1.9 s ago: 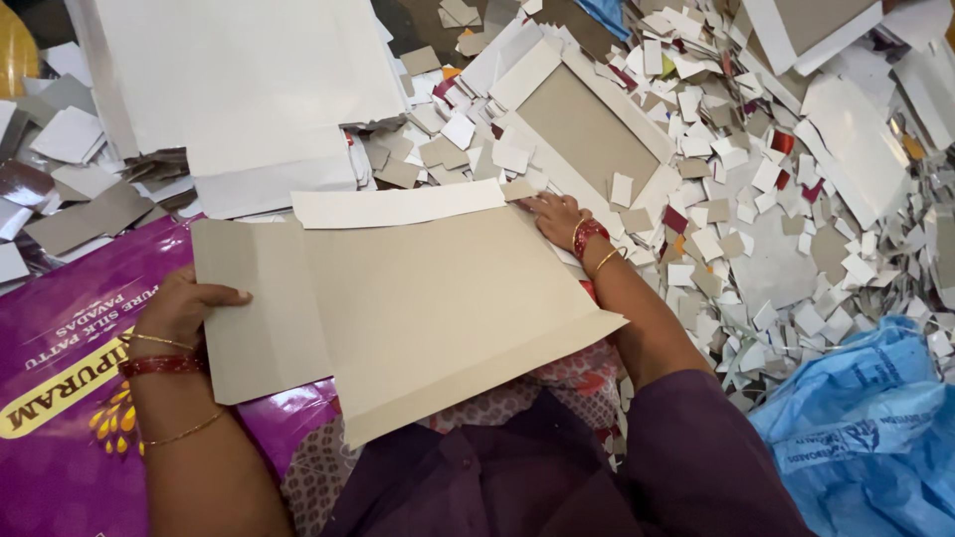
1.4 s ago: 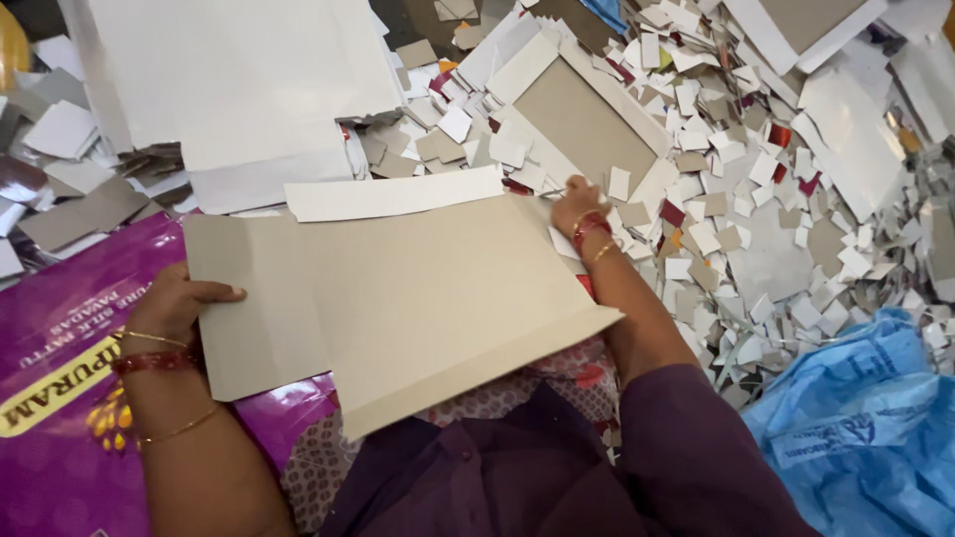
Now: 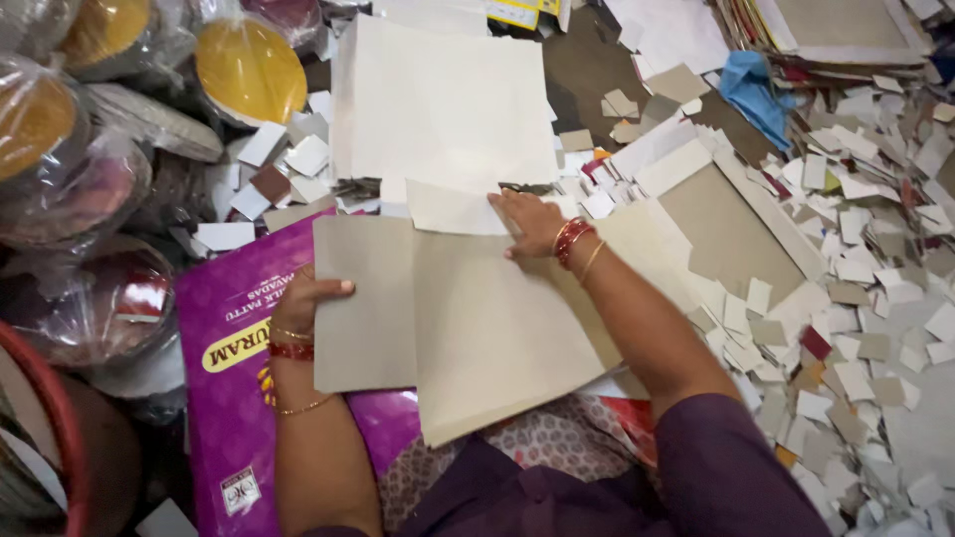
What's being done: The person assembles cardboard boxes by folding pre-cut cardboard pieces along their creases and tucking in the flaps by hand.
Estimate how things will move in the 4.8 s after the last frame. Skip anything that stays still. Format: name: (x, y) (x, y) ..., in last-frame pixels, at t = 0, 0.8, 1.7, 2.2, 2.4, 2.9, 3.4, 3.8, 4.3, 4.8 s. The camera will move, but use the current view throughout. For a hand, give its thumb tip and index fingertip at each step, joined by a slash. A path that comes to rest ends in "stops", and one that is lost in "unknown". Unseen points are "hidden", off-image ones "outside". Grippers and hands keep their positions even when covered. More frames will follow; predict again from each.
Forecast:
white and grey die-cut cardboard box blank: (485, 321) (458, 333) (436, 377) (418, 367) (410, 353) (401, 387) (351, 383) (358, 350) (426, 100) (433, 94)
left hand: (346, 286)/(354, 257) (288, 256)/(336, 244) (284, 266)/(315, 247) (287, 269)/(305, 250) (286, 268)/(301, 250) (280, 267)/(284, 251) (280, 265)/(272, 251) (290, 253)/(269, 238) (291, 241)/(292, 211) (389, 246)/(401, 227)
right hand: (504, 257)/(490, 198) (495, 250)/(504, 225) (470, 284)/(457, 228) (478, 212)/(477, 217) (440, 172)/(464, 180) (402, 233)/(391, 201) (531, 414)/(523, 385) (577, 413)/(567, 371) (676, 169)/(696, 151) (546, 165)/(558, 146)

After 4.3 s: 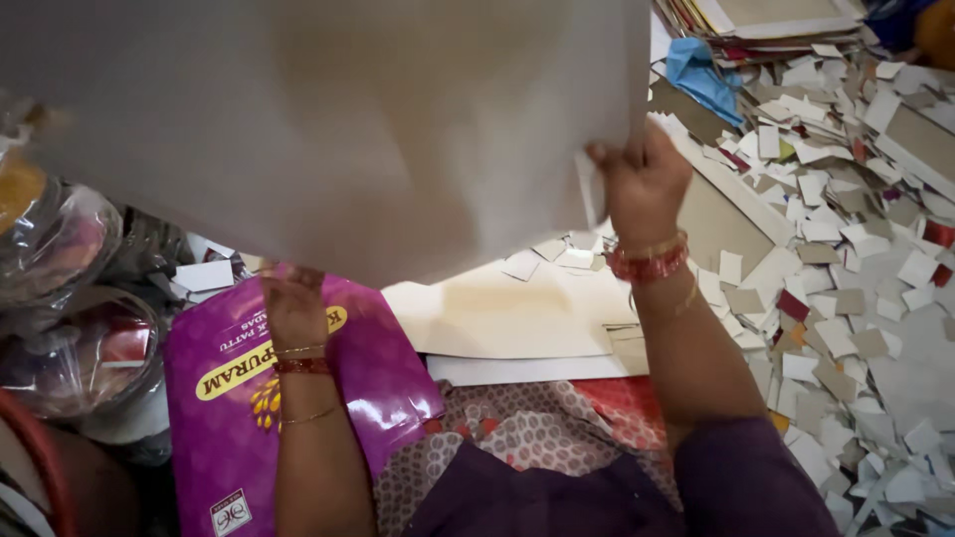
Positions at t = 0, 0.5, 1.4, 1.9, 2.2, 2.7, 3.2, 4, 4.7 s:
white and grey die-cut cardboard box blank: (373, 127) (386, 118) (382, 129) (394, 123) stops
grey cardboard box blank with folded white flaps: (716, 216) (716, 216) (716, 216) (716, 216) (716, 216) (716, 216) (716, 216) (668, 187) (666, 190)
left hand: (263, 276)/(262, 249) (356, 265)/(368, 247) (386, 281)/(382, 263) (394, 286)/(393, 267) (396, 289)/(394, 272) (395, 287)/(395, 272) (384, 285)/(384, 273) stops
right hand: (598, 146)/(612, 126) (502, 169)/(511, 149) (455, 229)/(468, 208) (458, 234)/(473, 211) (574, 204)/(574, 202) (636, 273)/(662, 247) (671, 252)/(717, 258) (631, 268)/(670, 245) (633, 265)/(650, 254)

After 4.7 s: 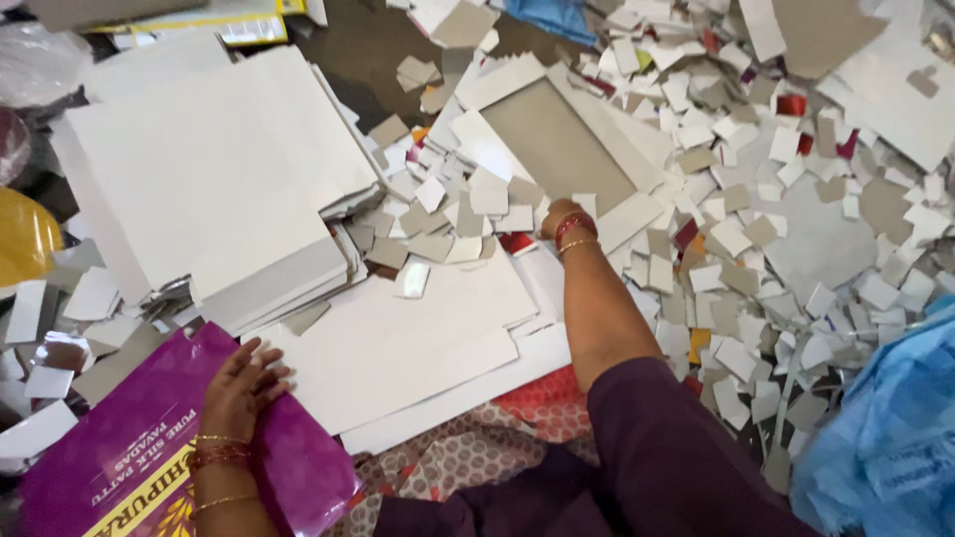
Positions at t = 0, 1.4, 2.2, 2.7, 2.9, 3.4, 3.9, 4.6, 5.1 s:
grey cardboard box blank with folded white flaps: (552, 149) (293, 316) (293, 338) (299, 342) (302, 344) (269, 349) (277, 330) (259, 323) (238, 277)
left hand: (257, 358)/(259, 342) (244, 381)/(240, 374) (236, 397)/(225, 375) (236, 399)/(226, 374) (233, 402)/(224, 374) (214, 409)/(216, 412) (225, 407)/(232, 392) (225, 392)/(223, 393) (238, 415)/(249, 412)
right hand: (541, 237)/(555, 218) (522, 208)/(527, 190) (420, 356)/(421, 335) (430, 368)/(449, 341) (442, 372)/(450, 348) (496, 347)/(503, 336) (463, 346)/(468, 310) (452, 287)/(450, 247) (421, 310)/(419, 236)

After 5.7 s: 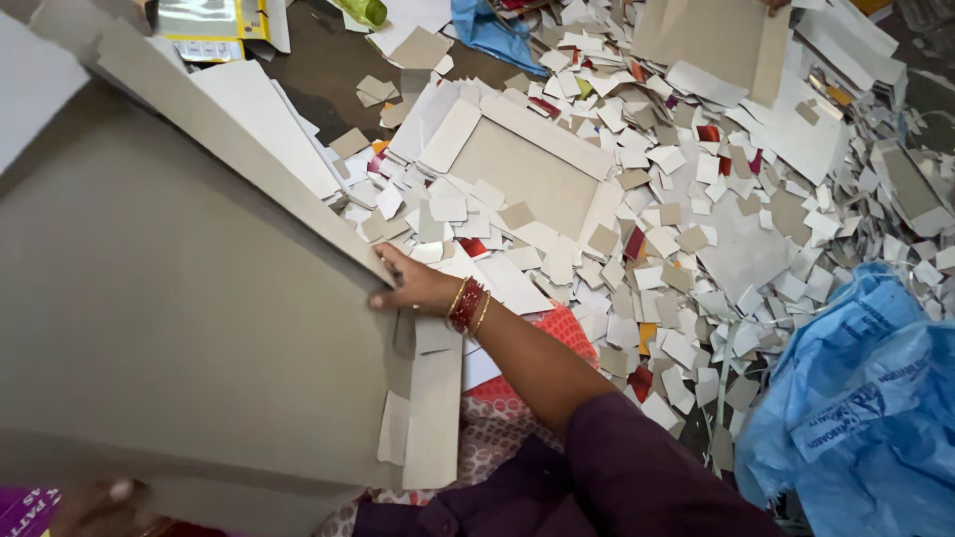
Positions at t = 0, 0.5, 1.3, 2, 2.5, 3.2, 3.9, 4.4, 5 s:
grey cardboard box blank with folded white flaps: (179, 291) (212, 275) (332, 350) (297, 329) (315, 357) (322, 356) (318, 367) (319, 401) (323, 396)
left hand: (151, 460)/(167, 460) (140, 433)/(115, 415) (174, 413)/(114, 383) (88, 352)/(76, 358) (169, 396)/(166, 356) (155, 481)/(159, 460) (101, 498)/(94, 486) (72, 465)/outside (214, 342)/(179, 349)
right hand: (371, 316)/(365, 250) (419, 216)/(417, 222) (454, 190)/(447, 200) (453, 189)/(437, 204) (439, 195)/(428, 213) (445, 203)/(431, 210) (438, 203)/(433, 206) (424, 222)/(418, 229) (387, 242)/(385, 255)

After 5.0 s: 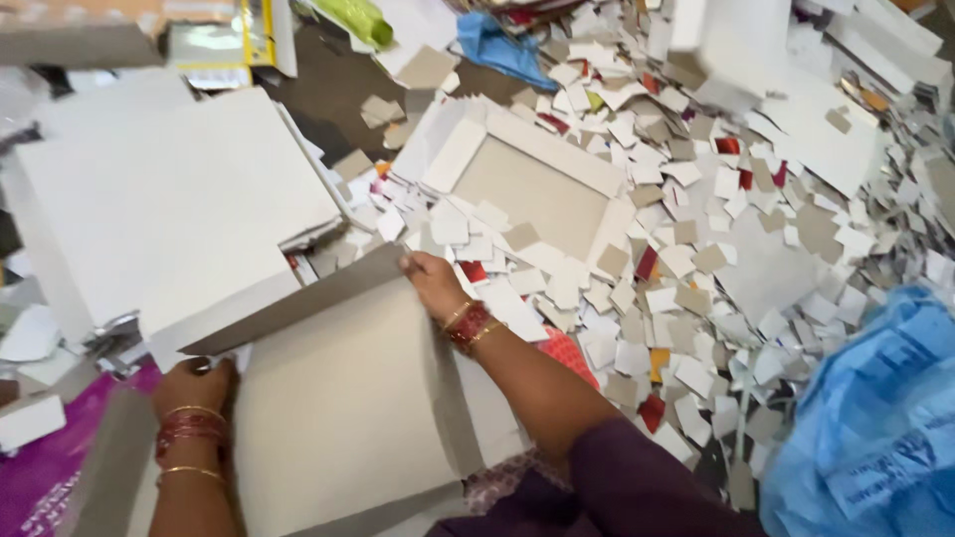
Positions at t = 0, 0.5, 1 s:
grey cardboard box blank with folded white flaps: (336, 410) (329, 415) (313, 369)
left hand: (235, 353)/(203, 359) (237, 371)/(182, 377) (141, 406)/(104, 396)
right hand: (403, 261)/(401, 273) (393, 265)/(394, 283) (433, 237)/(424, 241)

